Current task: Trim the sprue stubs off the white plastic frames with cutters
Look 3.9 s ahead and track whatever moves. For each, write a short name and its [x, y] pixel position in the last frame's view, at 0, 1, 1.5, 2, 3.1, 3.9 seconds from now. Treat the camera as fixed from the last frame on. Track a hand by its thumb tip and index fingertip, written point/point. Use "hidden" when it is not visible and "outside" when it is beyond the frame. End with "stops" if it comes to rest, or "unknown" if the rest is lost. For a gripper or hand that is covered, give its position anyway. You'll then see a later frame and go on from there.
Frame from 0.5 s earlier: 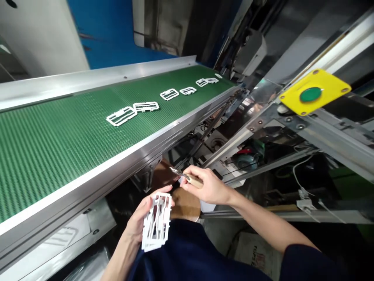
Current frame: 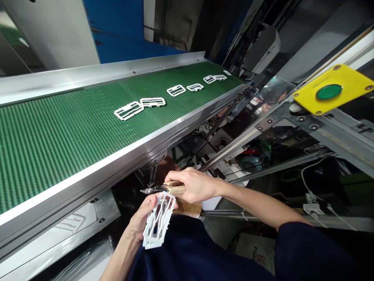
cutters with tan handles: [164, 189] [227, 149] [278, 122] [253, 143] [173, 193] [174, 195]
stack of white plastic frames: [154, 223] hidden hidden hidden [141, 236] [143, 236]
white plastic frame: [164, 216] hidden hidden hidden [151, 226] [153, 227]
right hand: [174, 196]/[168, 188] [239, 151]/[234, 145] [295, 136]/[299, 116] [253, 150]/[249, 141] [179, 192]/[176, 189] [180, 194]/[178, 189]

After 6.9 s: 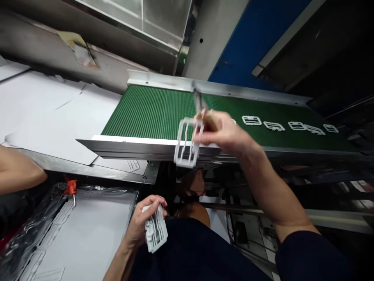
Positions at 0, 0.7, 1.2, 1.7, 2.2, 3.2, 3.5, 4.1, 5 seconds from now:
cutters with tan handles: [203, 111] [191, 182] [188, 185] [188, 199] [195, 219] [198, 221] [197, 223] [196, 212] [199, 209]
stack of white plastic frames: [155, 228] [163, 216] [159, 213] [163, 219] [161, 228] [167, 229] stops
white plastic frame: [188, 143] [181, 208] [182, 213] [180, 225] [179, 239] [182, 240] [183, 241] [182, 239] [179, 223]
left hand: [160, 204]/[163, 207] [174, 193]/[173, 196] [177, 198]/[174, 202] [178, 208]/[176, 214] [178, 218]/[175, 227] [186, 216]/[182, 226] [187, 218]/[183, 228] [184, 214]/[182, 223] [174, 207]/[185, 205]
right hand: [192, 140]/[193, 132] [186, 198]/[186, 191] [184, 203]/[186, 196] [181, 217]/[182, 209] [201, 226]/[197, 219] [209, 223]/[207, 218] [212, 225]/[208, 220] [195, 228]/[199, 222] [191, 217]/[192, 214]

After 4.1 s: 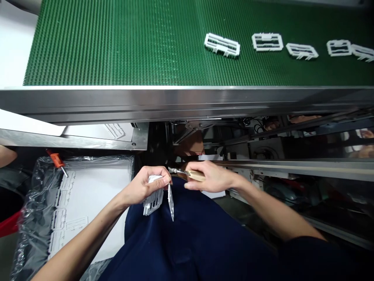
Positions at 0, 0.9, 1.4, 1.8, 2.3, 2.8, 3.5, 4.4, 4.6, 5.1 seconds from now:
cutters with tan handles: [187, 174] [191, 171] [193, 176] [192, 178] [192, 178] [192, 164] [186, 165] hidden hidden [126, 169]
stack of white plastic frames: [153, 196] [154, 196] [153, 200] [152, 199] [153, 198] [153, 184] [156, 182] hidden hidden [116, 205]
white plastic frame: [171, 201] [169, 186] [167, 195] [166, 195] [166, 194] [166, 171] [167, 168] hidden hidden hidden
left hand: [172, 179]/[170, 187] [160, 172]/[175, 168] [162, 179]/[178, 181] [163, 180]/[177, 182] [164, 180]/[178, 182] [156, 154]/[170, 154] [156, 152]/[170, 151] unknown
right hand: [186, 189]/[190, 183] [182, 180]/[184, 175] [199, 179]/[196, 173] [199, 181]/[196, 175] [199, 180]/[200, 180] [184, 175]/[186, 176] [175, 179]/[181, 174] unknown

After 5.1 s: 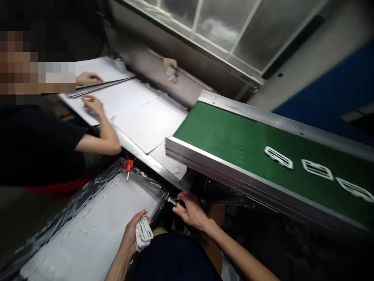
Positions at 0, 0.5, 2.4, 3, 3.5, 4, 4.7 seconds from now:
cutters with tan handles: [176, 204] [180, 176] hidden hidden hidden hidden hidden
stack of white plastic frames: [143, 233] [92, 274] hidden hidden hidden [301, 277] outside
left hand: [148, 211]/[148, 211] [86, 251]/[86, 256] unknown
right hand: [178, 207]/[181, 195] [176, 185]/[181, 172] [279, 228]/[263, 227] unknown

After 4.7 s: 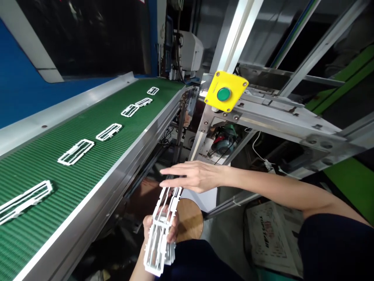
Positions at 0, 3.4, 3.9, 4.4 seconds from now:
stack of white plastic frames: [160, 242] hidden [160, 225] outside

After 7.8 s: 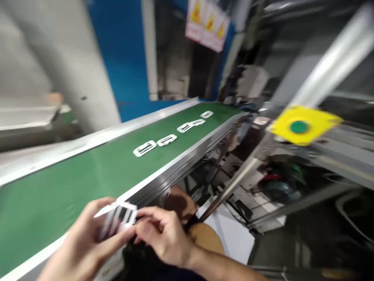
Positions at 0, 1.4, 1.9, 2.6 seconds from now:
white plastic frame: [119, 220] outside outside outside
left hand: [137, 217]/[130, 204] outside outside outside
right hand: [130, 238]/[126, 221] outside outside outside/[87, 271]

